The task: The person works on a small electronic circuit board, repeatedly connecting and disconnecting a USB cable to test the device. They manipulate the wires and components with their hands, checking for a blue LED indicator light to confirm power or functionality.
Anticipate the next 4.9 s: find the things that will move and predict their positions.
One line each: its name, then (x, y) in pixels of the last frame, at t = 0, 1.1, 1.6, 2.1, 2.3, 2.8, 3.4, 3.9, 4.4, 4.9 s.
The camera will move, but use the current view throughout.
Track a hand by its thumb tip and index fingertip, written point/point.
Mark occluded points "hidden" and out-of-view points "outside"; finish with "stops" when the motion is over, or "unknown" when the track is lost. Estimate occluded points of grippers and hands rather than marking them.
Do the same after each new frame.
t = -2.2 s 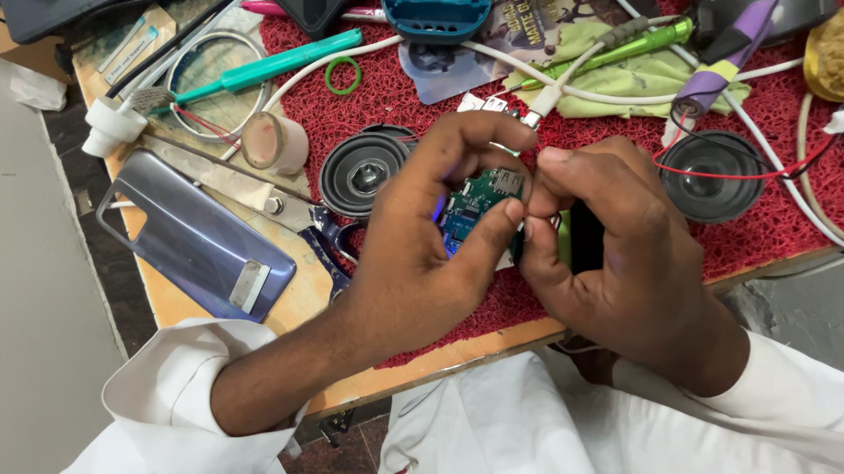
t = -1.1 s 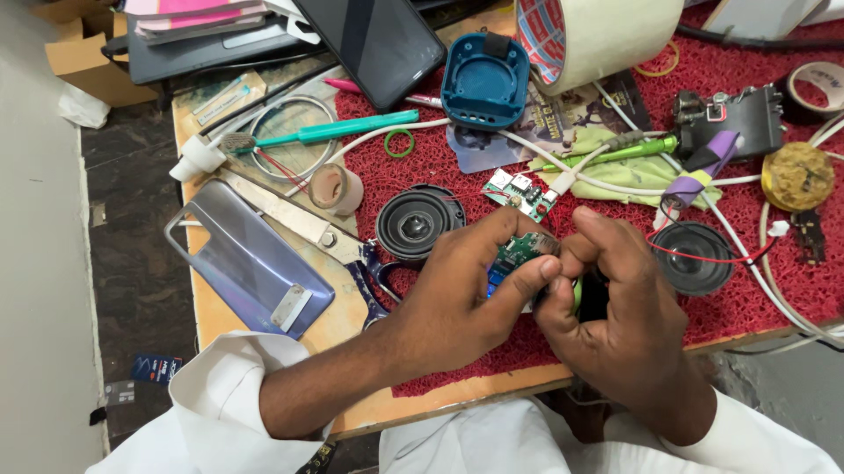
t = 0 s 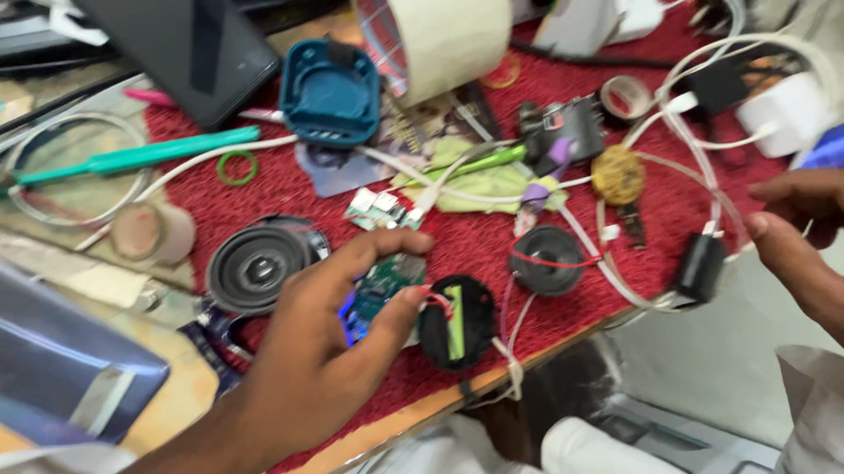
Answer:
green circuit board with blue LED: (385, 292) (355, 292) (368, 295) (387, 301) (397, 304) (399, 330) (403, 309) (400, 320) (396, 332) (373, 301)
left hand: (418, 297)/(426, 250) (376, 300)/(378, 264) unknown
right hand: (756, 221)/(752, 200) outside (527, 49)/outside (515, 164)/(510, 82) (521, 233)/(506, 149) (538, 268)/(511, 226) (575, 247)/(564, 191) (640, 152)/(640, 103) (687, 236)/(700, 198) (636, 225)/(651, 176)

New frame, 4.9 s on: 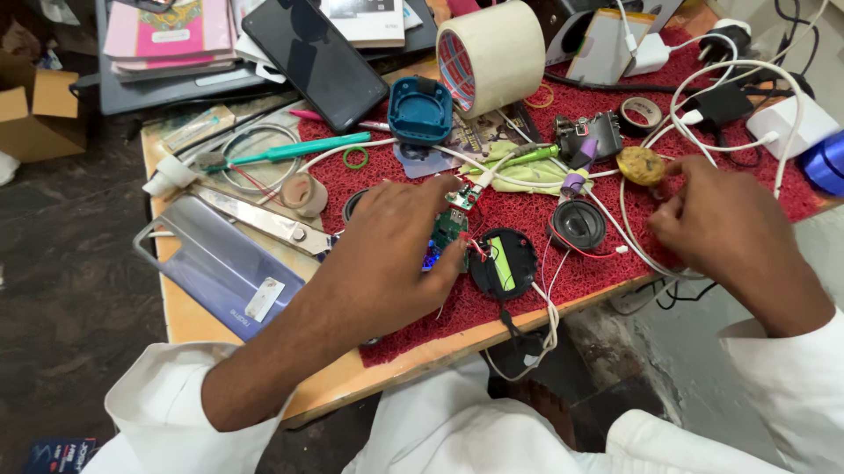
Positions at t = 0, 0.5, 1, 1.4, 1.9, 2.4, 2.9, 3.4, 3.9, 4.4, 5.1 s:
green circuit board with blue LED: (447, 234) (444, 242) (455, 239) (486, 222) (478, 242) (476, 238) (471, 250) (466, 244) (478, 244) (480, 238) (482, 233)
black round housing with green battery: (502, 263) (502, 263) (496, 268) (512, 277) (513, 280) (516, 277) (517, 281) (513, 280) (517, 277) (517, 271) (516, 267)
narrow black circuit board: (658, 195) (636, 213) (488, 197) (470, 185) (477, 196) (457, 199) (468, 198) (487, 195) (539, 209) (541, 221) (539, 199)
left hand: (458, 248)/(451, 178) (453, 253)/(465, 207) (473, 238)/(468, 191) (486, 254)/(482, 200) (477, 246)/(492, 217) (473, 240)/(492, 207) (482, 255)/(486, 204) (480, 251)/(492, 227) (464, 269)/(479, 252) (460, 267)/(477, 253) (475, 246)/(491, 223)
right hand: (666, 215)/(679, 175) (682, 223)/(657, 207) (556, 256)/(557, 215) (541, 234)/(558, 204) (533, 240)/(530, 219) (536, 236)/(536, 217) (543, 241)/(548, 218) (531, 252)/(535, 227) (526, 265)/(533, 235) (529, 277)/(533, 240) (531, 284)/(523, 248)

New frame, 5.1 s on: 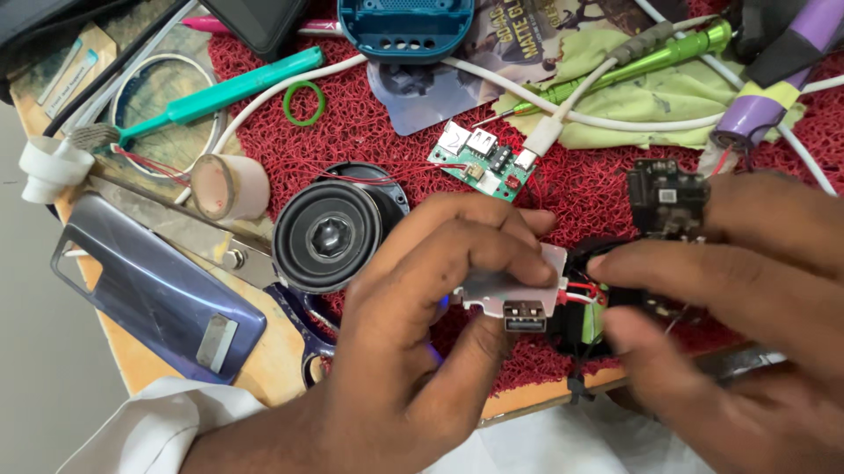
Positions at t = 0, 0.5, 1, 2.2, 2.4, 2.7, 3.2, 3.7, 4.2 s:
green circuit board with blue LED: (517, 287) (534, 316) (561, 334) (561, 328) (562, 326) (559, 323) (547, 352) hidden hidden
black round housing with green battery: (596, 300) (592, 249) (582, 250) (576, 240) (577, 240) (572, 238) (566, 267) hidden hidden
narrow black circuit board: (670, 217) (664, 261) (662, 286) (609, 254) (605, 267) (613, 246) (593, 263) hidden hidden
left hand: (502, 309)/(537, 274) (521, 331)/(534, 292) (554, 320)/(534, 305) (529, 296)/(539, 242) (528, 293)/(537, 244) (522, 294)/(531, 241) (557, 330)/(538, 272) (506, 292)/(492, 301) (453, 260)/(417, 257)
right hand: (624, 327)/(617, 268) (592, 316)/(599, 296) (591, 351)/(599, 315) (588, 307)/(592, 279) (592, 322)/(597, 284) (576, 309)/(593, 272) (573, 322)/(590, 292) (546, 299)/(537, 268) (520, 247)/(502, 194)

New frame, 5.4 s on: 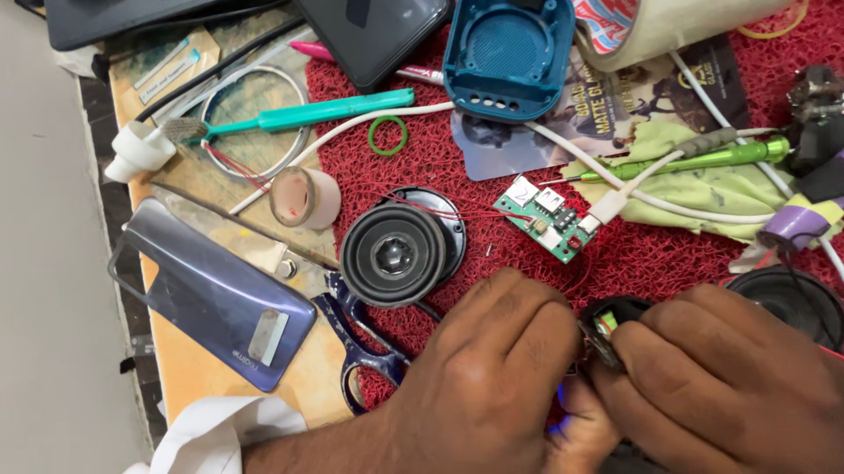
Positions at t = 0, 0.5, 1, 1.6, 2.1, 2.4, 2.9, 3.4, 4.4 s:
green circuit board with blue LED: (567, 384) (562, 388) (547, 370) (544, 363) (541, 369) (538, 368) (540, 382) (570, 349) (564, 355)
black round housing with green battery: (613, 327) (603, 329) (573, 336) (565, 331) (560, 342) (554, 342) (575, 342) (600, 347) (621, 342)
narrow black circuit board: (603, 346) (620, 350) (608, 320) (594, 331) (594, 341) (592, 339) (623, 324) (698, 401) (657, 397)
left hand: (576, 393)/(553, 358) (559, 390)/(541, 355) (552, 392)/(522, 351) (531, 387)/(516, 355) (535, 396)/(515, 355) (532, 399)/(508, 357) (529, 400)/(518, 366) (548, 389)/(554, 371) (567, 386)/(559, 336)
right hand: (640, 413)/(610, 362) (612, 391)/(611, 358) (592, 391)/(593, 341) (622, 427)/(588, 357) (603, 410)/(591, 363) (573, 389)/(584, 362) (590, 362)/(607, 347) (640, 416)/(655, 401) (614, 428)/(625, 415)

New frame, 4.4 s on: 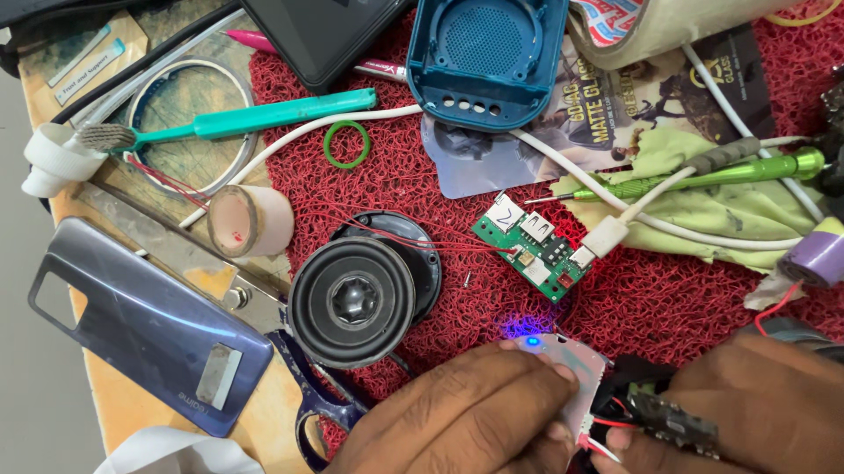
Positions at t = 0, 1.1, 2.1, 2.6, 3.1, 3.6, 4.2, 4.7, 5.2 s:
green circuit board with blue LED: (567, 382) (567, 387) (554, 381) (540, 379) (590, 460) outside (601, 436) (608, 444) (609, 436)
black round housing with green battery: (636, 388) (639, 380) (611, 375) (632, 396) (657, 417) (677, 428) (678, 409) (670, 389) (665, 374)
narrow black circuit board: (673, 421) (675, 422) (659, 371) (630, 335) (690, 380) (720, 383) (676, 441) outside (666, 460)
left hand: (570, 434)/(559, 383) (572, 442)/(561, 417) (567, 421)/(546, 395) (587, 440)/(575, 428) (578, 467)/(610, 377) outside/(618, 326) (603, 452)/(599, 421) (615, 452)/(591, 390) (638, 466)/(578, 383)
right hand: (625, 457)/(636, 440) (655, 468)/(642, 453) (592, 439)/(604, 416) (602, 437)/(618, 401) (652, 461)/(662, 433) (672, 463)/(677, 436) outside/(708, 455) outside/(714, 435) outside/(705, 418)

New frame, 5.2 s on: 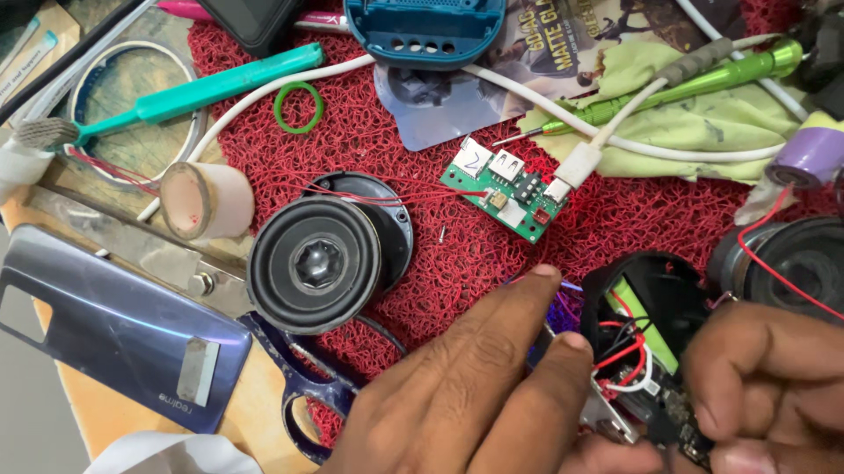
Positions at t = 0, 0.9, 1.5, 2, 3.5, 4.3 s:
green circuit board with blue LED: (593, 392) (586, 385) (581, 381) (578, 384) (558, 385) (533, 366)
black round housing with green battery: (646, 320) (644, 317) (640, 313) (636, 320) (610, 321) (595, 330)
narrow black circuit board: (675, 419) (684, 409) (668, 406) (669, 403) (669, 393) (695, 394)
left hand: (627, 421)/(556, 341) (642, 435)/(574, 343) (621, 420)/(560, 336) (621, 417)/(559, 336) (619, 457)/(549, 336) (546, 393)/(536, 350)
right hand: (760, 458)/(712, 372) (710, 417)/(670, 335) (685, 421)/(622, 340) (692, 415)/(615, 334) (694, 392)/(688, 368) (693, 390)/(716, 358)

